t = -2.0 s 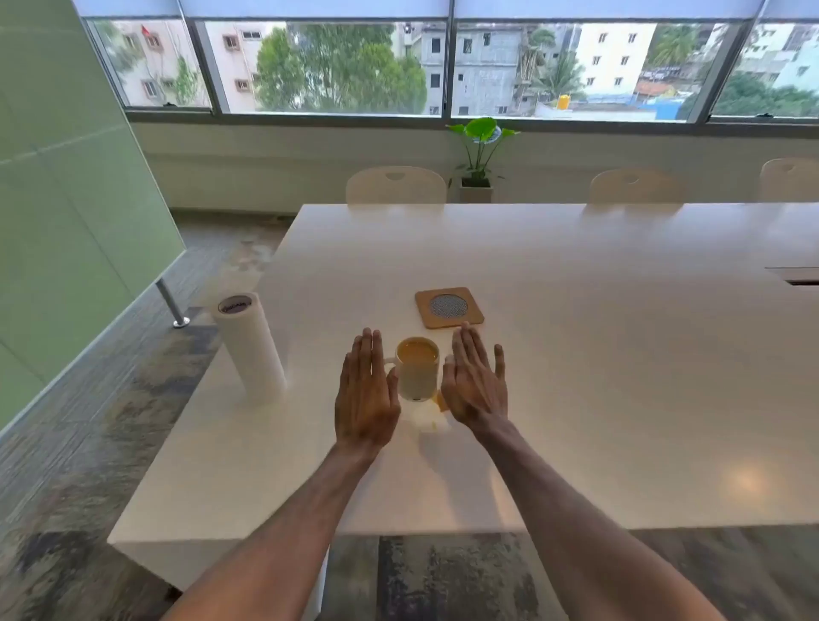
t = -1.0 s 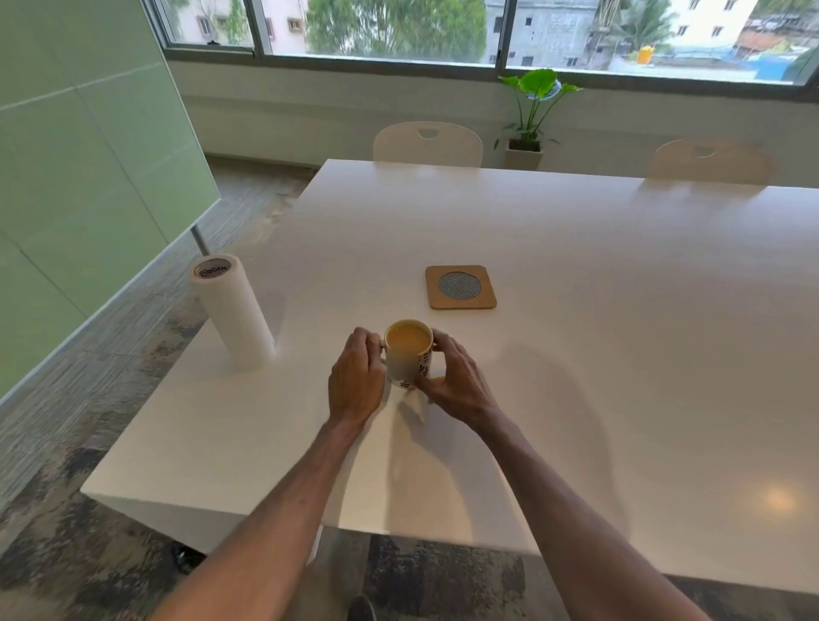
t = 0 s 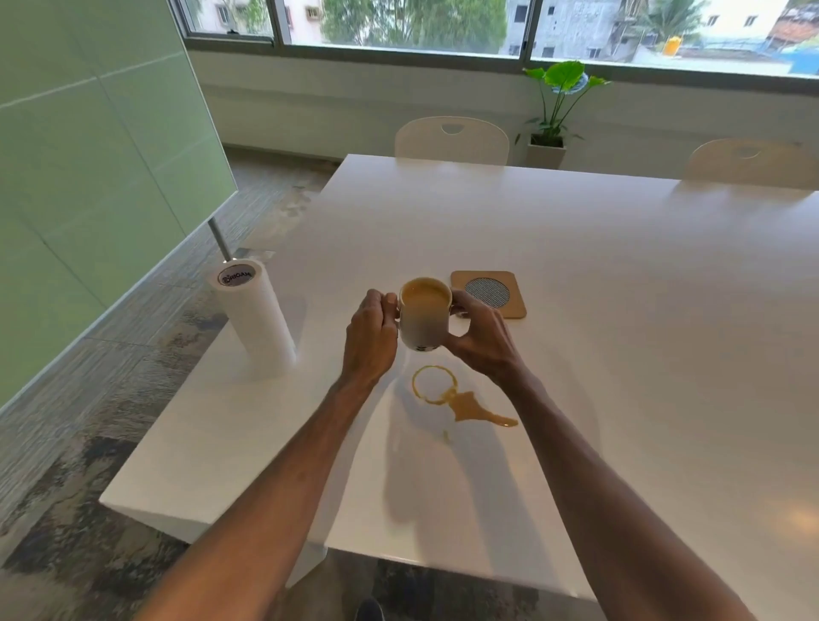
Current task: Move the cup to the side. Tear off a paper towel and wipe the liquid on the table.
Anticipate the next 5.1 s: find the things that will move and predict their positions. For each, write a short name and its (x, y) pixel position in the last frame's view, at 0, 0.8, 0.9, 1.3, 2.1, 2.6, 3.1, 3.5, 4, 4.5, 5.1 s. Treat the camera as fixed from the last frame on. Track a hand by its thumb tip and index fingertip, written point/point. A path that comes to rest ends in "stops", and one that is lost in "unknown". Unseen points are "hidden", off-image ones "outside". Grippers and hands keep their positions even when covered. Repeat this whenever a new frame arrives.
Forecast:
white patterned mug: (425, 314) (401, 290) stops
white paper towel roll: (256, 315) (256, 315) (256, 315) (256, 315) (256, 315) (256, 315) (249, 313) (253, 324) (254, 328) (254, 335) (252, 336)
white paper towel sheet: hidden hidden hidden hidden hidden hidden hidden (297, 315) (331, 331) (312, 323) (311, 334)
left hand: (387, 294)/(390, 310) (370, 281)/(376, 294) (369, 283)/(375, 295) (368, 282)/(374, 295) (342, 338)/(352, 345) (269, 350)/(240, 348) (283, 333)/(223, 320) (271, 332)/(213, 313) (277, 319)/(215, 298) (254, 337)/(242, 300) (258, 332)/(233, 296)
right hand: (437, 332)/(441, 298) (413, 308)/(411, 278) (410, 309)/(410, 279) (411, 309)/(409, 280) (376, 320)/(372, 278) (291, 291)/(281, 260) (266, 292)/(257, 285) (310, 289)/(310, 296) (373, 319)/(358, 306) (306, 280)/(299, 232) (286, 310)/(285, 259)

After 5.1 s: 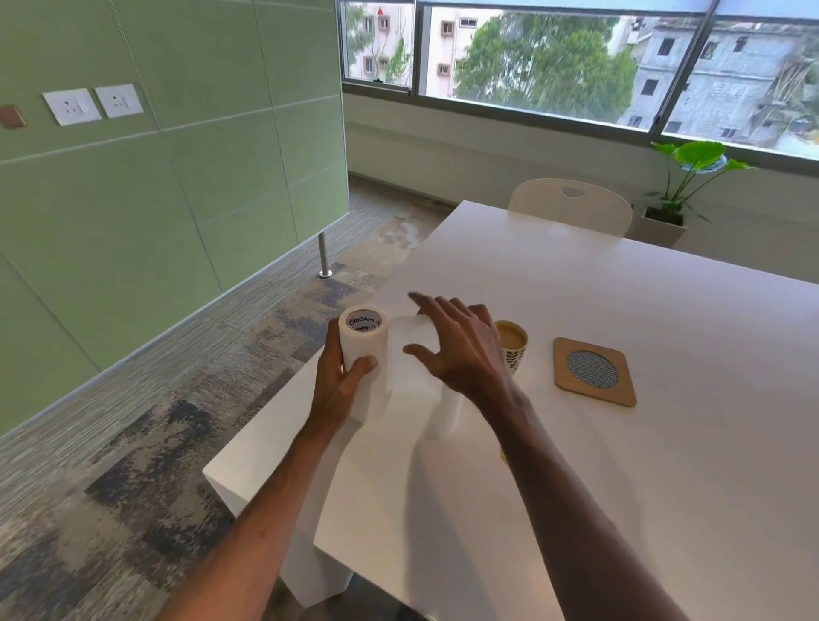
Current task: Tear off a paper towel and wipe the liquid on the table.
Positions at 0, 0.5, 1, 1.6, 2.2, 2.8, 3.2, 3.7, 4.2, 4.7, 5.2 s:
white paper towel sheet: (420, 371) (457, 383) (463, 425) (503, 395) (557, 393) (560, 479) (565, 488) (558, 479) (554, 476) (554, 469) (532, 474)
left hand: (375, 357)/(361, 319) (381, 357)/(360, 319) (370, 351)/(353, 319) (409, 359)/(356, 296) (490, 395)/(525, 363) (508, 492)/(539, 457) (542, 475)/(556, 435) (531, 466)/(545, 429) (525, 474)/(536, 443) (524, 477)/(537, 447) (513, 481)/(513, 470)
right hand: (405, 343)/(416, 297) (466, 357)/(469, 354) (486, 400)/(484, 393) (529, 359)/(535, 347) (634, 379)/(600, 366) (656, 519)/(605, 459) (589, 482)/(585, 440) (545, 497)/(579, 447) (536, 494)/(561, 446) (538, 498)/(553, 449) (543, 499)/(534, 494)

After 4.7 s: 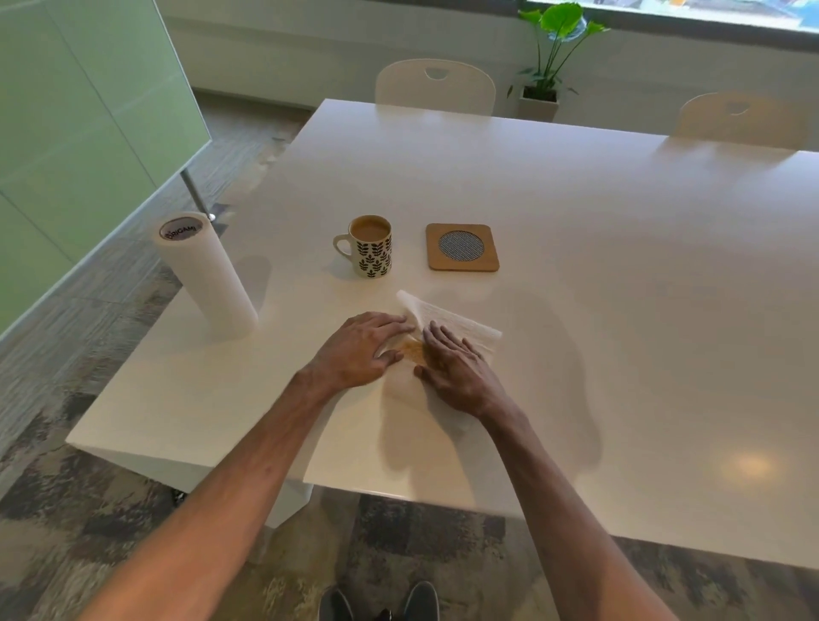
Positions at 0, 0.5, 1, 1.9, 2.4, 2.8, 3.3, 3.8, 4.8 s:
white paper towel sheet: (433, 339) (411, 349) (408, 359) (395, 345) (398, 327) (365, 347) (449, 341) (376, 325) (466, 352)
left hand: (403, 351)/(412, 324) (393, 358)/(392, 349) (398, 350)/(396, 344) (334, 312)/(345, 301) (336, 312)/(352, 304) (332, 307)/(348, 298) (334, 318)/(347, 308) (332, 314)/(346, 306) (351, 323)/(359, 322)
right hand: (417, 365)/(427, 322) (417, 364)/(412, 363) (409, 373)/(407, 348) (404, 354)/(401, 321) (396, 340)/(403, 307) (359, 366)/(362, 329) (446, 357)/(452, 323) (372, 339)/(380, 306) (465, 367)/(472, 332)

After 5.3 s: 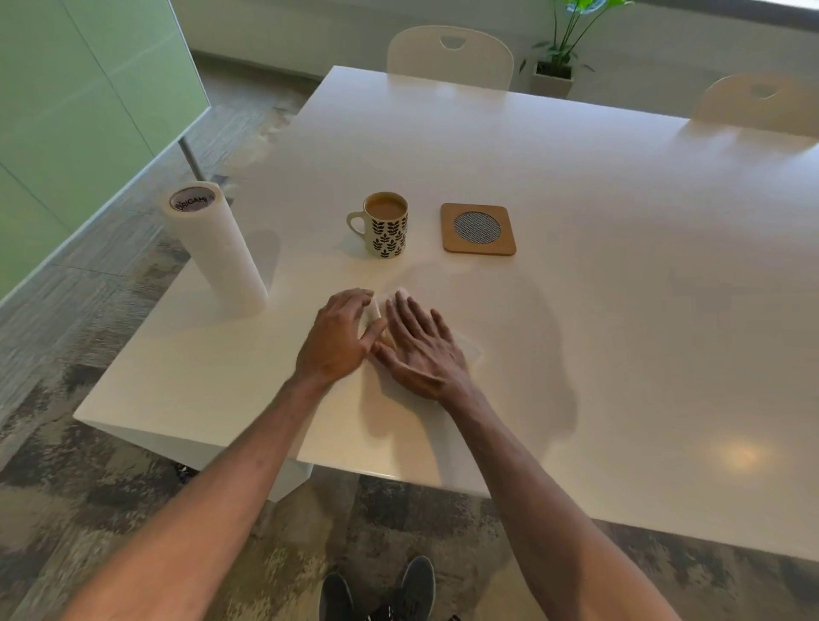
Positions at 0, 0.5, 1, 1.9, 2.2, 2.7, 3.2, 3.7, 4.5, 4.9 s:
white paper towel sheet: (394, 318) (406, 311) (433, 344) (406, 367) (444, 396) (433, 330) (407, 405) (522, 409) (498, 416) (515, 341)
left hand: (381, 318)/(373, 296) (385, 303)/(377, 285) (425, 325)/(423, 305) (357, 314)/(359, 292) (357, 319)/(358, 297) (357, 314)/(357, 291) (366, 329)/(357, 297) (360, 349)/(350, 314) stops
right hand: (375, 341)/(394, 296) (393, 355)/(433, 295) (436, 327)/(448, 291) (378, 371)/(410, 330) (434, 407)/(453, 365) (419, 334)/(438, 303) (397, 416)/(410, 369) (510, 418)/(533, 380) (488, 430)/(506, 388) (505, 346)/(525, 318)

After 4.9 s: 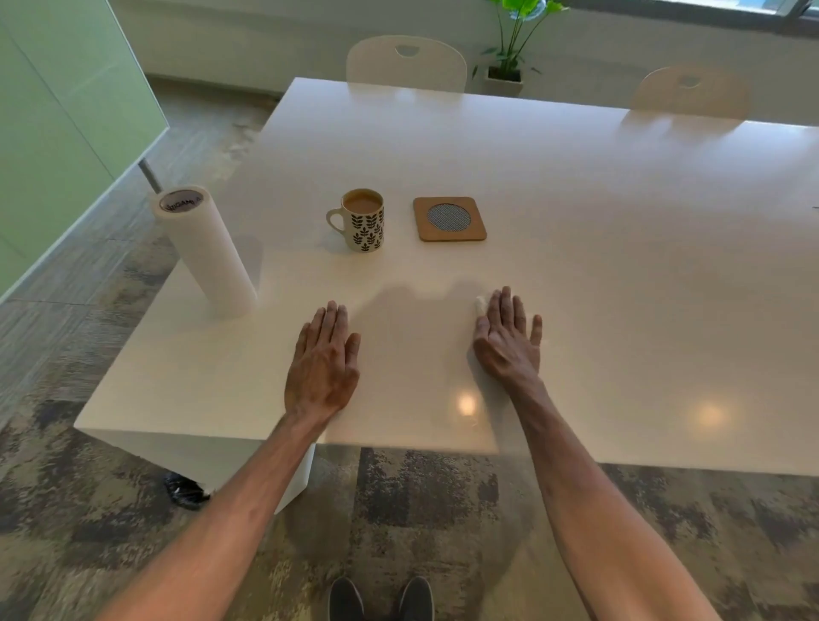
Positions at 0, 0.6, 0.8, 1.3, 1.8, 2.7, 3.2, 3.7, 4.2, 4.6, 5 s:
white paper towel sheet: (494, 314) (394, 381) (470, 386) (437, 387) (525, 402) (487, 320) (443, 275) (369, 308) (452, 280) (393, 310) (427, 372)
left hand: (353, 334)/(338, 304) (348, 330)/(338, 302) (348, 334)/(338, 305) (351, 335)/(340, 304) (350, 336)/(339, 305) (350, 334)/(336, 302) (352, 323)/(336, 293) (343, 313)/(324, 288) (346, 318)/(328, 294) stops
right hand: (486, 318)/(501, 292) (385, 390)/(387, 348) (464, 397)/(469, 356) (429, 399)/(431, 357) (529, 417)/(521, 378) (480, 326)/(489, 297) (431, 276)/(442, 253) (354, 314)/(348, 286) (442, 281)/(452, 256) (376, 319)/(374, 287) (421, 377)/(414, 340)

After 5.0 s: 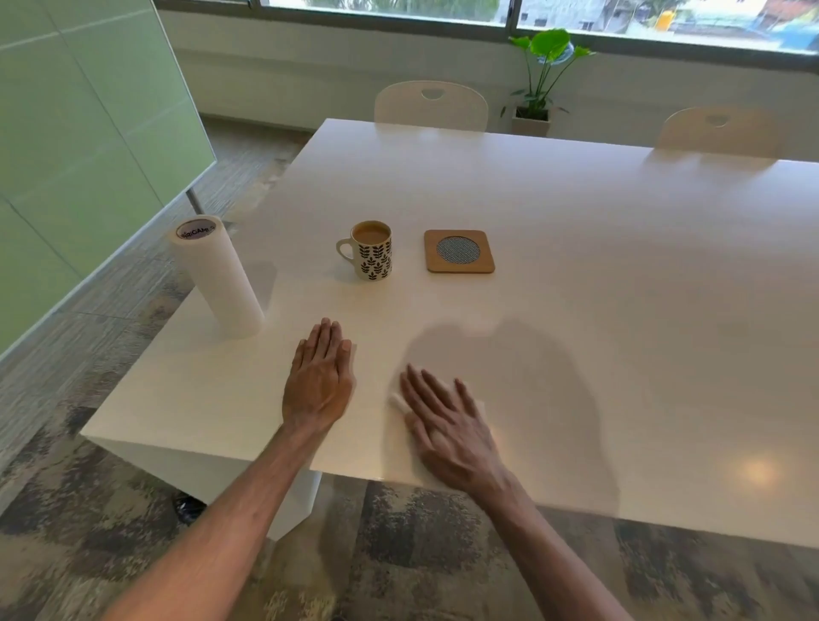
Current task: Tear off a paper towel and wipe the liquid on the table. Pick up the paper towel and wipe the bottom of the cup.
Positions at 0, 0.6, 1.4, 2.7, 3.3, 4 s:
white paper towel sheet: (418, 405) (468, 325) (452, 408) (432, 307) (423, 301) (390, 295)
left hand: (344, 345)/(333, 321) (345, 344)/(332, 320) (343, 347)/(332, 323) (352, 326)/(335, 307) (338, 252)/(329, 235) (343, 234)/(347, 249)
right hand: (411, 410)/(408, 371) (458, 325)/(468, 301) (443, 415)/(439, 376) (422, 307)/(428, 282) (415, 311)/(432, 286) (404, 317)/(392, 293)

